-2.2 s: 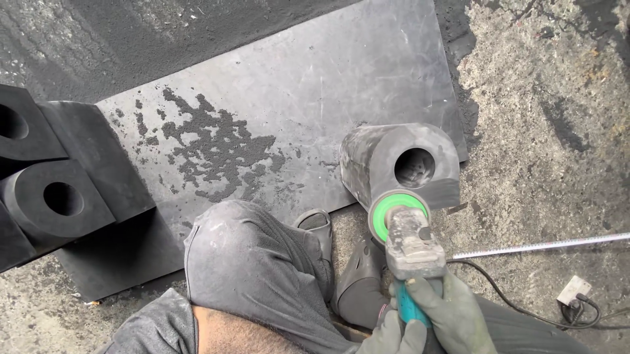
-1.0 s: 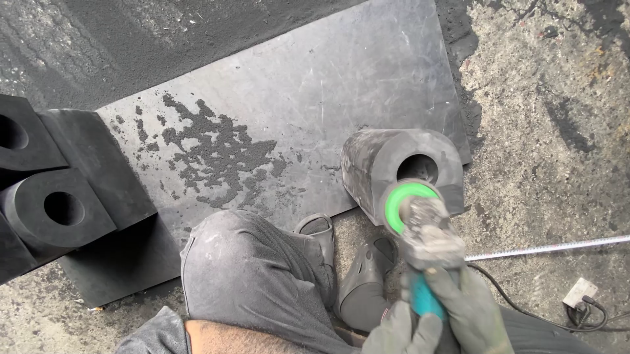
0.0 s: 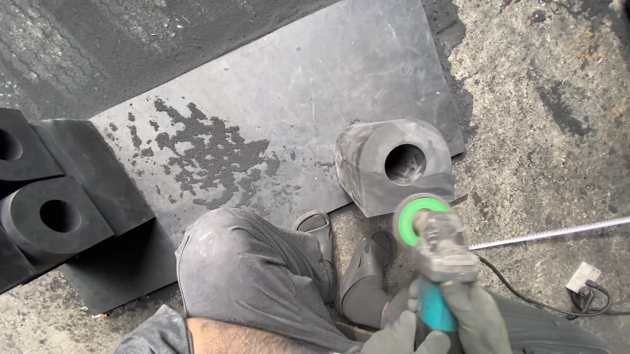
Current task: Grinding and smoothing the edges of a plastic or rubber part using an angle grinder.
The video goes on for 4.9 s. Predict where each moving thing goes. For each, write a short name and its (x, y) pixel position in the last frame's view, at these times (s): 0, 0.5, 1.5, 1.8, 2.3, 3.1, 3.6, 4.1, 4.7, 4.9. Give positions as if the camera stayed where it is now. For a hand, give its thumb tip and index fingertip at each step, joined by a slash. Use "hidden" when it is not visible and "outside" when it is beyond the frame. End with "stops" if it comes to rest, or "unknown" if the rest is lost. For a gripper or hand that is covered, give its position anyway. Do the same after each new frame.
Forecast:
teal angle grinder with green disc: (443, 259) (442, 259) (512, 240) (534, 209) (439, 240) (439, 225) (439, 221) (439, 211) (388, 231) (412, 215)
dark rounded block with bore hole: (397, 168) (397, 168) (397, 168) (389, 148) (365, 140) (363, 147) stops
left hand: (427, 328)/(406, 324) (431, 338)/(405, 323) (461, 294)/(431, 257) (376, 142)/(337, 113) (360, 123)/(382, 89) (371, 130)/(391, 106) (389, 97)/(380, 100) stops
right hand: (446, 278)/(425, 271) (446, 281)/(424, 272) (488, 264)/(493, 252) (504, 241)/(518, 225) (416, 277)/(450, 231) (418, 271)/(443, 235) (417, 267)/(446, 227) (418, 256)/(443, 225) (385, 273)/(406, 225) (391, 262)/(423, 223)

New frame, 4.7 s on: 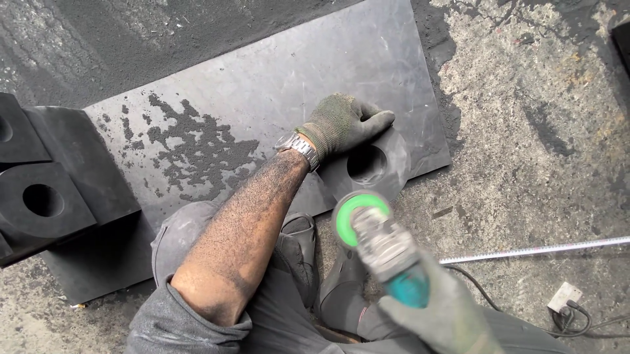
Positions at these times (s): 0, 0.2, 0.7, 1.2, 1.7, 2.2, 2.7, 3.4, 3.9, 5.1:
teal angle grinder with green disc: (390, 254) (414, 237) (439, 222) (440, 225) (465, 226) (516, 179) (389, 256) (403, 252) (403, 250) (414, 254)
dark rounded block with bore hole: (364, 167) (365, 169) (367, 169) (365, 170) (366, 168) (363, 150) (354, 159) (355, 170) (358, 168) (360, 165)
left hand: (391, 121)/(383, 124) (391, 121)/(381, 123) (391, 120)/(383, 123) (391, 120)/(382, 122) (392, 121)/(382, 122) (350, 144)/(338, 106) (352, 147)/(384, 121) (361, 160)/(380, 128) (350, 159)/(348, 123) (351, 156)/(349, 119)
right hand: (387, 298)/(408, 248) (393, 286)/(425, 245) (417, 272)/(440, 241) (413, 268)/(443, 241) (441, 267)/(463, 244) (484, 214)/(507, 197) (387, 303)/(412, 248) (396, 296)/(423, 245) (396, 293)/(422, 239) (404, 297)/(427, 250)

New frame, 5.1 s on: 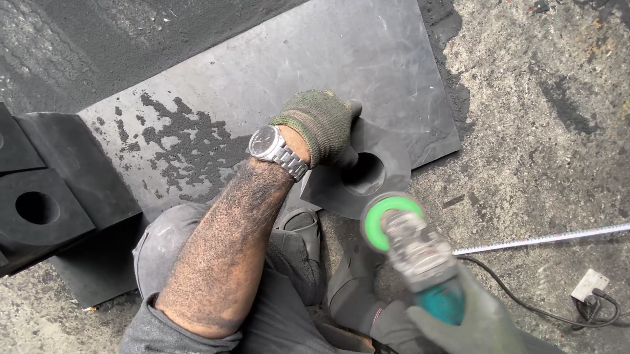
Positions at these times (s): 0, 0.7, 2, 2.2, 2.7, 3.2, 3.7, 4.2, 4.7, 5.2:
teal angle grinder with green disc: (426, 264) (402, 280) (494, 241) (473, 255) (396, 287) (423, 263) (414, 269) (401, 281) (386, 286) (394, 279)
left hand: (349, 163)/(345, 121) (348, 163)/(346, 121) (359, 151)/(343, 116) (354, 152)/(347, 112) (357, 158)/(379, 101) (357, 158)/(377, 99) (351, 159)/(376, 99) (348, 159)/(390, 120) (345, 164)/(387, 129) (348, 164)/(381, 130)
right hand: (416, 313)/(441, 258) (404, 327)/(423, 269) (463, 294)/(497, 255) (451, 308)/(485, 255) (395, 334)/(417, 268) (415, 315)/(442, 261) (410, 320)/(433, 265) (405, 330)/(420, 269) (396, 331)/(413, 263) (399, 329)/(420, 265)

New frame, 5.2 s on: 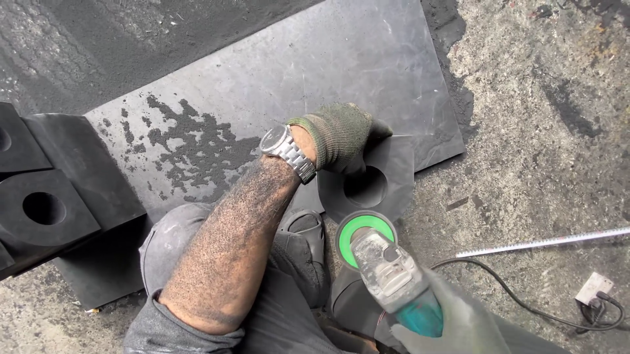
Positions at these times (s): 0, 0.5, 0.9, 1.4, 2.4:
teal angle grinder with green disc: (396, 279) (414, 269) (422, 262) (415, 275) (490, 255)
left hand: (354, 166)/(387, 133) (353, 166)/(385, 134) (350, 168)/(385, 136) (353, 159)/(378, 138) (360, 141)/(366, 137)
right hand: (401, 328)/(422, 266) (415, 316)/(439, 256) (422, 306)/(445, 256) (417, 324)/(431, 264) (465, 304)/(506, 266)

